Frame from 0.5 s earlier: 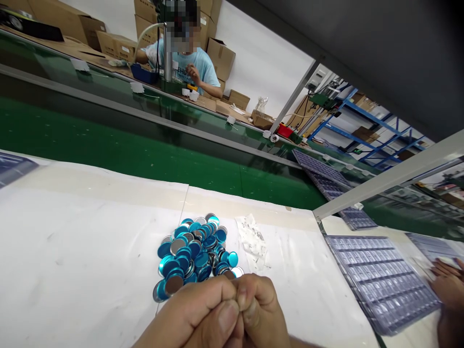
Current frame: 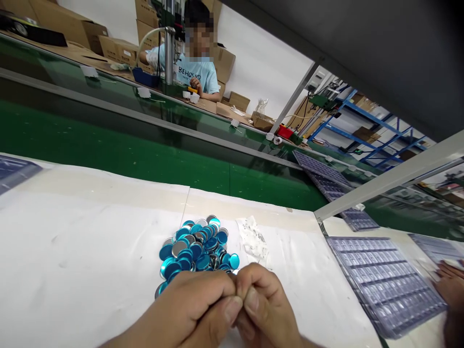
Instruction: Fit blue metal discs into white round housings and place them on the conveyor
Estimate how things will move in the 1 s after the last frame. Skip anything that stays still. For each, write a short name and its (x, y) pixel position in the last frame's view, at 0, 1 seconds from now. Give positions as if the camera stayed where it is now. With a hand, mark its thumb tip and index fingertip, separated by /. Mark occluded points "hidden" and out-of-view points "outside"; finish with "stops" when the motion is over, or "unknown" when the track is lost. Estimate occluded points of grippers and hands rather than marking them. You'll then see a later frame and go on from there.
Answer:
left hand: (234, 296)/(231, 337) (228, 303)/(258, 304)

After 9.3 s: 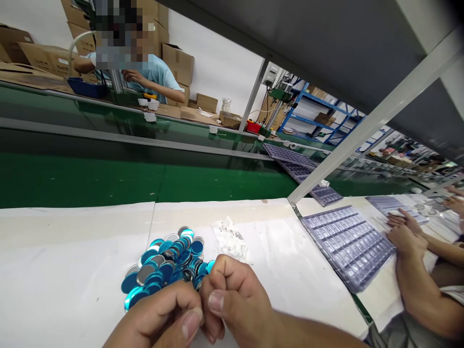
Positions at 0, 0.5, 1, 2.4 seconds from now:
pile of blue metal discs: (168, 267) (168, 267) (190, 278) (179, 279)
right hand: (212, 303)/(221, 298) (210, 319)/(212, 307) (225, 251)/(213, 250) (197, 270)/(193, 250)

